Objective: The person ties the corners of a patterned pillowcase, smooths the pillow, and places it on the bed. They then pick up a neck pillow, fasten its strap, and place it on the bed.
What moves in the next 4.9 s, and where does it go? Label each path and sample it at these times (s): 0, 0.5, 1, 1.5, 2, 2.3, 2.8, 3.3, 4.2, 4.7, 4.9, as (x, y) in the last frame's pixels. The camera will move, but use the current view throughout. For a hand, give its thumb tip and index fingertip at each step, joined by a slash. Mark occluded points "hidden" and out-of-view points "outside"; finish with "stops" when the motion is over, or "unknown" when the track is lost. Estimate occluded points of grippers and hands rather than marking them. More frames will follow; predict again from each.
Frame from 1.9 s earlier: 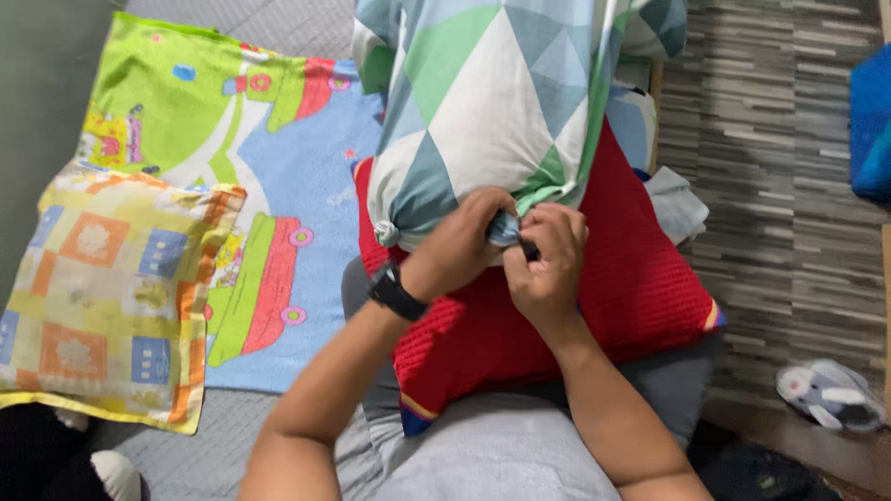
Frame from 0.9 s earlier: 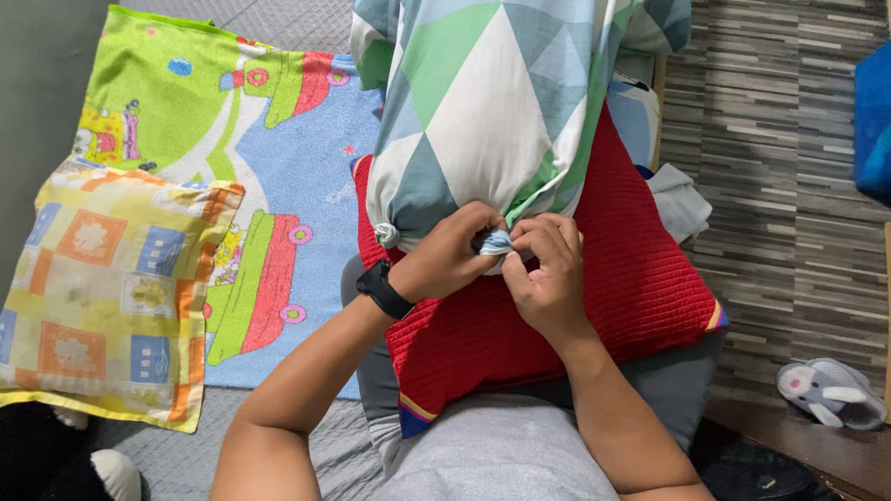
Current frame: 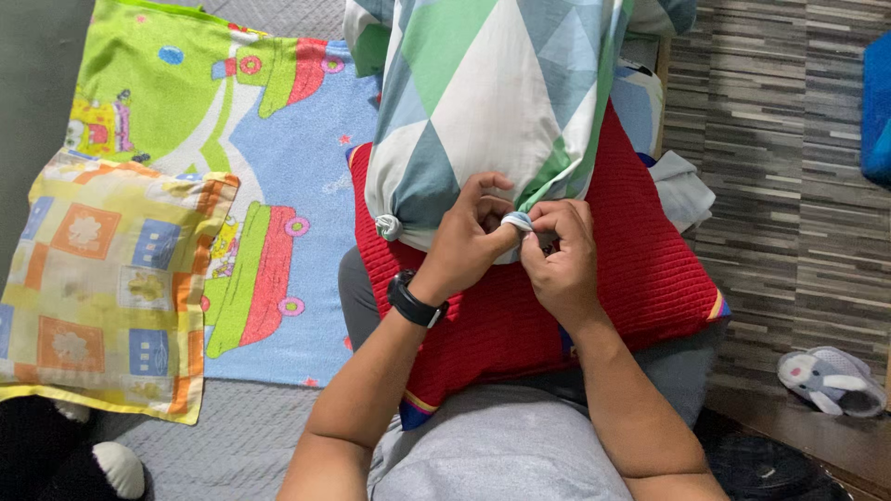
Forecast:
green, blue and white triangle-patterned pillow: (494, 95) (504, 98) (498, 100) (500, 100) (499, 99) (498, 99) (500, 102) (501, 114) (529, 163) (517, 166) (518, 169)
left hand: (513, 228)/(505, 191) (518, 225)/(510, 162) (518, 217)/(495, 155) (527, 215)/(510, 158) (534, 223)/(518, 169) (539, 238)/(539, 202) (498, 248)/(505, 208) (420, 179)/(375, 138) (491, 238)/(474, 183) (346, 168)/(304, 144) (281, 196)/(265, 178)
right hand: (525, 237)/(530, 229) (537, 224)/(556, 202) (540, 218)/(548, 208) (533, 233)/(541, 219) (536, 226)/(542, 224) (538, 233)/(549, 238) (527, 277)/(540, 236) (566, 167)/(605, 138) (478, 125)/(489, 87) (709, 126)/(729, 133) (765, 159)/(780, 152)

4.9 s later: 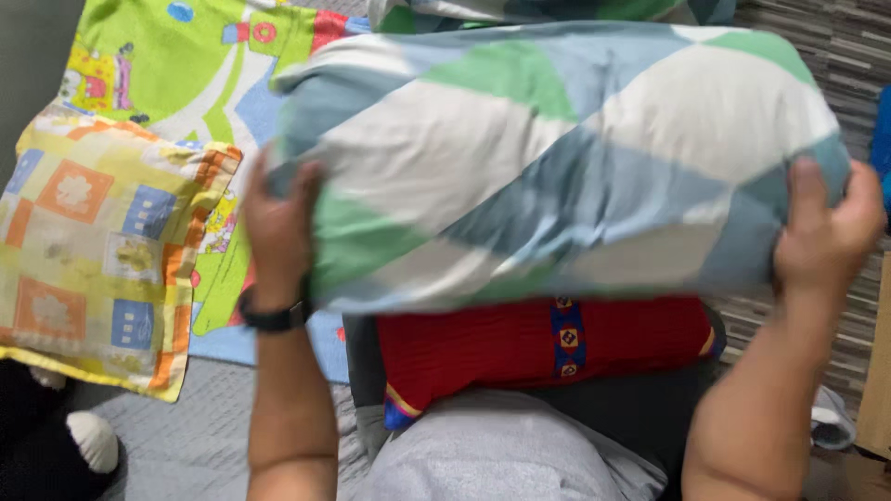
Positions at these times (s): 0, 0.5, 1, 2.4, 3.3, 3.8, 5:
green, blue and white triangle-patterned pillow: (557, 167) (500, 212) (513, 228) (541, 193) (513, 261) (506, 252) (505, 226)
left hand: (315, 170)/(296, 150) (456, 181)/(446, 104) (526, 242)/(509, 175) (196, 231)/(224, 198) (491, 293)/(479, 225) (600, 190)/(589, 115) (387, 155)/(358, 128)
right hand: (802, 182)/(815, 176) (668, 258)/(693, 209) (516, 173)/(527, 124) (811, 228)/(794, 226) (598, 249)/(636, 207) (679, 262)/(709, 230) (569, 185)/(595, 144)

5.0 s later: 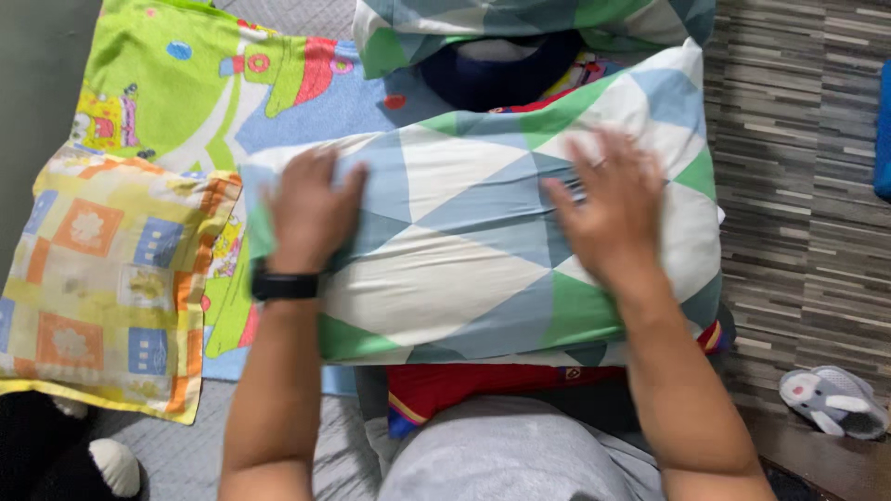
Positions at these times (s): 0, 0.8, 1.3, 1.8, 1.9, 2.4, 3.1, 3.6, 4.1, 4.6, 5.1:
green, blue and white triangle-patterned pillow: (490, 230) (480, 223) (492, 216) (483, 211) (481, 223) (471, 224) (436, 241) (430, 246) (435, 239) (422, 238) (413, 235)
left hand: (370, 170)/(341, 147) (623, 118)/(596, 66) (586, 150)/(558, 95) (636, 104)/(588, 87) (634, 115)/(602, 96) (577, 121)/(534, 109) (573, 137)/(531, 135) (581, 167)/(531, 113) (582, 121)/(537, 56) (565, 104)/(544, 90) (555, 134)/(517, 80)
right hand: (547, 184)/(570, 142) (655, 195)/(700, 158) (677, 231)/(689, 204) (562, 228)/(652, 141) (545, 195)/(640, 97) (604, 132)/(618, 98) (617, 104)/(614, 71) (580, 81)/(594, 88) (519, 206)/(602, 129) (496, 199)/(621, 89) (496, 168)/(549, 124)

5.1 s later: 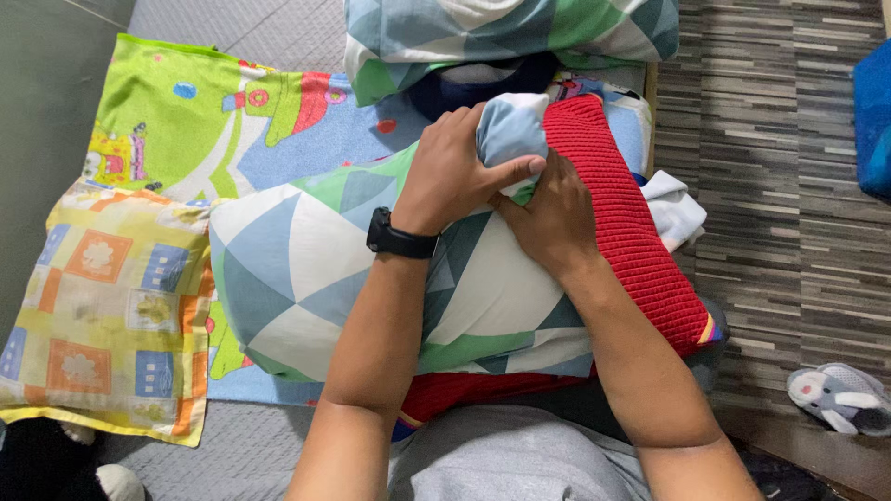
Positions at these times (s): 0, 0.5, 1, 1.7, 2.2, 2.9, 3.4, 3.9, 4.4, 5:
left hand: (537, 163)/(500, 116) (494, 96)/(496, 125) (475, 127)/(454, 112) (466, 133)/(446, 163) (446, 154)/(426, 171) (464, 163)/(450, 172) (449, 147)/(430, 178) (501, 201)/(480, 144) (462, 181)/(453, 139) (452, 183)/(444, 138)
right hand: (487, 195)/(534, 153) (460, 210)/(535, 112) (477, 181)/(526, 162) (446, 228)/(482, 159) (457, 193)/(469, 134) (453, 208)/(472, 191) (466, 207)/(502, 161) (511, 158)/(526, 140) (527, 198)/(538, 149) (525, 164)/(537, 125)

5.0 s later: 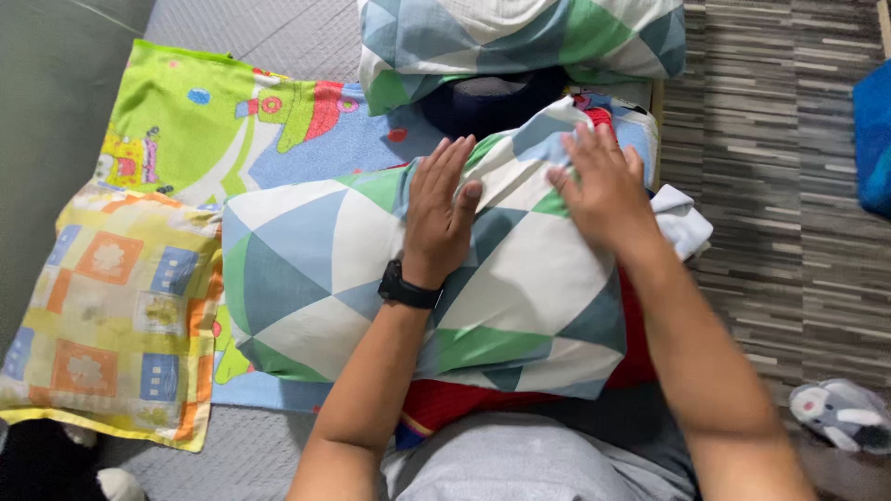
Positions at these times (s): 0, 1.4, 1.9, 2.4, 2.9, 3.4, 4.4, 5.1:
green, blue and white triangle-patterned pillow: (429, 271) (428, 254) (436, 257) (439, 251) stops
left hand: (477, 184)/(470, 140) (434, 232)/(409, 177) (488, 213)/(477, 167) (410, 93)/(448, 75) (391, 114)/(413, 91) (394, 126)/(417, 112) (414, 99)/(440, 81) (421, 78)/(443, 61)
right hand: (547, 170)/(560, 132) (525, 228)/(543, 185) (510, 221)/(521, 182) (486, 250)/(486, 230) (467, 264)/(470, 231) (468, 265)/(471, 232) (488, 252)/(484, 238) (497, 227)/(494, 215)

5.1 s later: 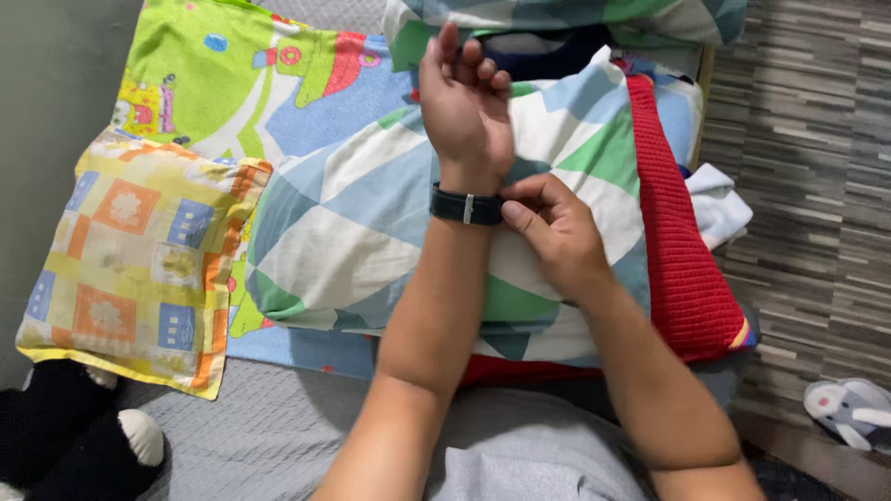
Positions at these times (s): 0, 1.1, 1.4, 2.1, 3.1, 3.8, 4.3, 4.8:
green, blue and white triangle-patterned pillow: (451, 223) (437, 226) (436, 223) (444, 228) (570, 25) (437, 207) (438, 208) (453, 203)
left hand: (429, 39)/(453, 19) (552, 166)/(544, 120) (467, 125)/(436, 122) (492, 102)/(488, 117) outside (472, 236)/(467, 193) (356, 142)/(308, 129) (327, 168)/(321, 174)
right hand: (507, 204)/(504, 192) (542, 213)/(568, 162) (542, 213)/(566, 165) (484, 145)/(485, 99) (683, 88)/(736, 46) (489, 247)/(489, 210) (565, 210)/(601, 179) (584, 159)/(601, 144)

